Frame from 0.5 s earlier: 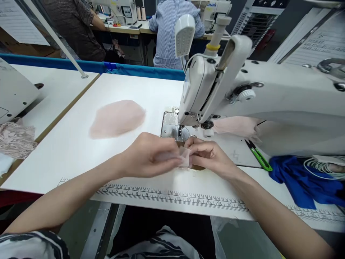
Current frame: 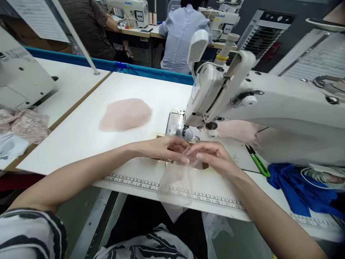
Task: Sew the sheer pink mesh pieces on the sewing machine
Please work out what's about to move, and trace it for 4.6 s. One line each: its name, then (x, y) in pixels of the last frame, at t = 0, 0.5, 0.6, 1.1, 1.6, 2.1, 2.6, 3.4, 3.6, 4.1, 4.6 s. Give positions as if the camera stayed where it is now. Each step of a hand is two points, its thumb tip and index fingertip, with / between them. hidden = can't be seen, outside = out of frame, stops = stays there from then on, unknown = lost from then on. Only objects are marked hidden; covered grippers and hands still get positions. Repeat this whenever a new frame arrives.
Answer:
sheer pink mesh piece: (178, 183) (136, 146) (127, 129) (132, 115) hidden hidden hidden hidden hidden hidden hidden
sheer pink mesh piece: hidden hidden hidden hidden hidden (222, 130) (192, 168) (183, 168) (182, 169) (181, 171) (184, 168)
left hand: (188, 159)/(193, 152) (124, 119)/(125, 128) (116, 96)/(121, 105) (127, 100)/(126, 97) (155, 127)/(147, 130) (183, 144)/(173, 147) (192, 160)/(183, 159) (180, 141)/(174, 152) (181, 142)/(174, 153) (185, 150)/(179, 147) (183, 146)/(186, 146)
right hand: (196, 153)/(188, 155) (165, 152)/(156, 135) (152, 134)/(148, 115) (150, 115)/(146, 103) (208, 146)/(195, 143) (236, 131)/(227, 130) (187, 152)/(188, 157) (195, 149)/(197, 152) (189, 150)/(189, 151) (188, 147)/(189, 149) (192, 147)/(190, 145)

